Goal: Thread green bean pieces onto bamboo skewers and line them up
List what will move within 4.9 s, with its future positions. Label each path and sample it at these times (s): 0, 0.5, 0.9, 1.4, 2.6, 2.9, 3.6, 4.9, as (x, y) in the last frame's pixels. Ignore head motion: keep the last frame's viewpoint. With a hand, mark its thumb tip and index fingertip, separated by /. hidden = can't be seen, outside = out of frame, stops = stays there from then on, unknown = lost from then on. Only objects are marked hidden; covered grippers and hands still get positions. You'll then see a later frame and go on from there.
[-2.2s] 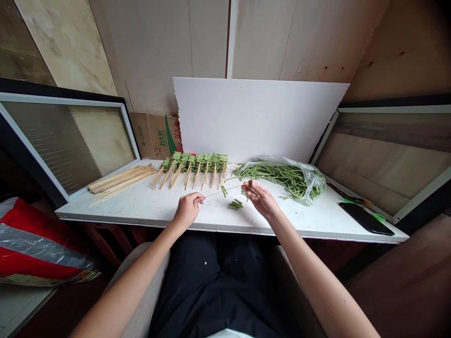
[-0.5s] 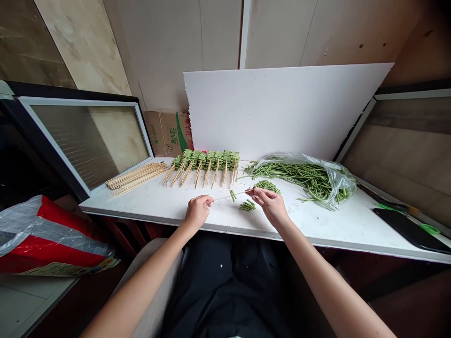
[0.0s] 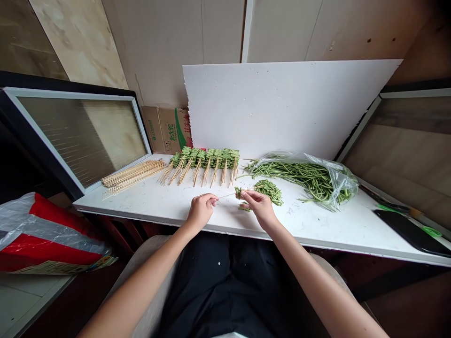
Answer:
green bean piece: hidden hidden hidden (268, 193) (261, 188) (261, 186) (260, 186) (243, 190)
right hand: (242, 193)/(240, 194) (242, 190)/(242, 195) (258, 185)/(257, 189) (263, 190)/(264, 192) (261, 184)/(260, 183) (262, 183)/(260, 181) (261, 182)/(258, 182) (244, 190)/(243, 191)

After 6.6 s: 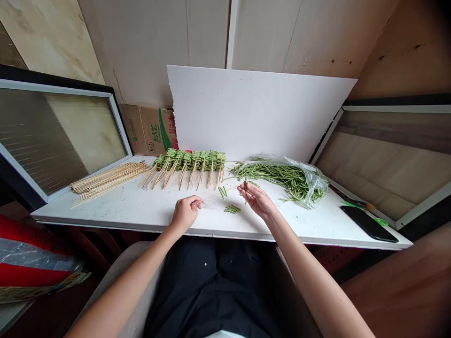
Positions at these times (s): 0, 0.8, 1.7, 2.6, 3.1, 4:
green bean piece: (246, 189) (244, 189) (232, 192) (223, 185) (226, 187) (228, 191)
green bean piece: hidden hidden hidden (234, 208) (238, 202) (246, 189)
right hand: (247, 185)/(245, 184) (246, 185)/(243, 186) (231, 193)/(231, 195) (236, 208)/(234, 208) unknown

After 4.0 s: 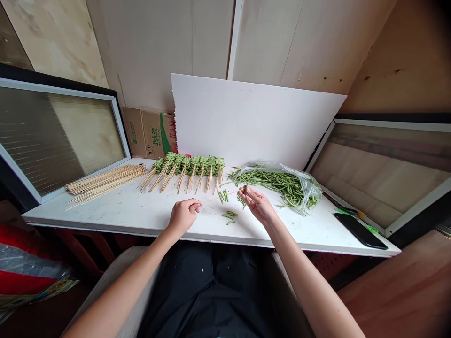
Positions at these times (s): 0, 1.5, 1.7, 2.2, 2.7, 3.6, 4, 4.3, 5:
green bean piece: (245, 194) (242, 192) (241, 192) (226, 189) (225, 190) (226, 191) (229, 193) stops
green bean piece: hidden hidden hidden hidden (235, 211) (242, 201) (246, 194) stops
right hand: (247, 189)/(243, 188) (243, 189)/(242, 191) (240, 191)/(239, 193) (231, 201)/(229, 200) (237, 214)/(231, 208) (239, 200)/(240, 200) (249, 188)/(246, 188) (247, 189)/(244, 188) (245, 191)/(242, 192)

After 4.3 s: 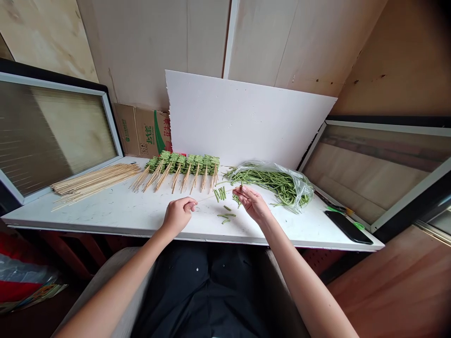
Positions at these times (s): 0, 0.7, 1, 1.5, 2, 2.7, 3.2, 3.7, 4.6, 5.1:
green bean piece: (240, 192) (238, 192) (227, 196) (224, 188) (225, 191) (226, 193) (226, 193) hidden hidden hidden
green bean piece: hidden hidden (227, 208) (227, 208) (229, 207) (239, 193) stops
right hand: (242, 188)/(239, 187) (240, 190)/(237, 191) (233, 194)/(233, 195) (228, 201)/(227, 201) (229, 206)/(227, 205) (241, 189)/(239, 187) stops

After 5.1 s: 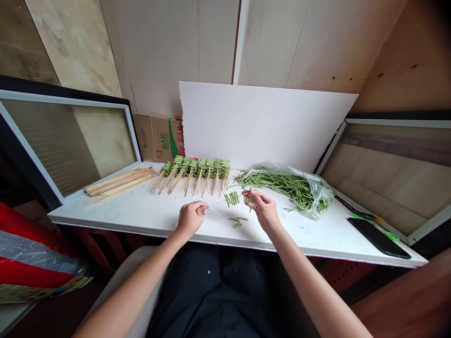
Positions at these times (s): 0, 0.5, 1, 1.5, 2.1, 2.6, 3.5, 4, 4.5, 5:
bamboo skewer with green bean pieces: (229, 200) (230, 194) (226, 194) (229, 197) (230, 199) (229, 200) (231, 199) (234, 199) (222, 193) (228, 197)
green bean piece: (249, 195) (241, 192) (235, 191) (238, 194) (238, 196) (238, 197) hidden hidden hidden hidden
green bean piece: hidden hidden (241, 217) (251, 196) (252, 197) (250, 197) (251, 195) (245, 195) (231, 189) (238, 193)
green bean piece: hidden hidden hidden (234, 220) (234, 220) (234, 220) (234, 220) (234, 220) (234, 219) (250, 198)
right hand: (252, 191)/(249, 192) (243, 197)/(241, 194) (240, 215)/(243, 216) (254, 191)/(250, 192) (253, 192)/(249, 193) (253, 193)/(249, 196) (251, 191)/(250, 192) (245, 193)/(243, 196) (231, 220)/(235, 221) (253, 192)/(250, 194)

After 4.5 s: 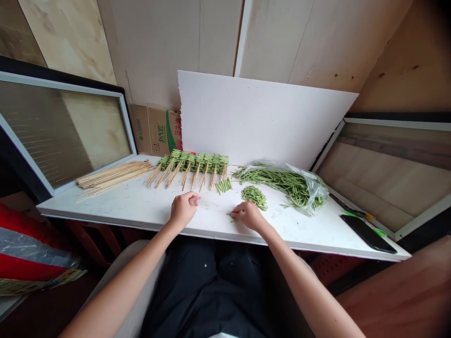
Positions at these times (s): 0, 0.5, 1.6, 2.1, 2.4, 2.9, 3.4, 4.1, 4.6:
bamboo skewer with green bean pieces: (221, 188) (227, 192) (227, 196) (229, 196) (221, 189) (226, 193) stops
green bean piece: (230, 184) (236, 189) (237, 193) hidden hidden hidden hidden hidden hidden
green bean piece: (232, 214) (249, 194) (248, 193) (240, 194) (231, 186) (237, 189) hidden hidden hidden
green bean piece: (233, 220) (233, 220) (233, 220) (233, 220) (233, 220) (249, 195) (251, 192) (249, 194) (245, 194)
right hand: (229, 215)/(232, 216) (252, 187)/(249, 190) (250, 189)/(247, 191) (243, 192)/(240, 195) (234, 216)/(234, 213) (249, 190)/(247, 192) (252, 188)/(247, 189) (250, 189)/(247, 191) (246, 191)/(244, 192)

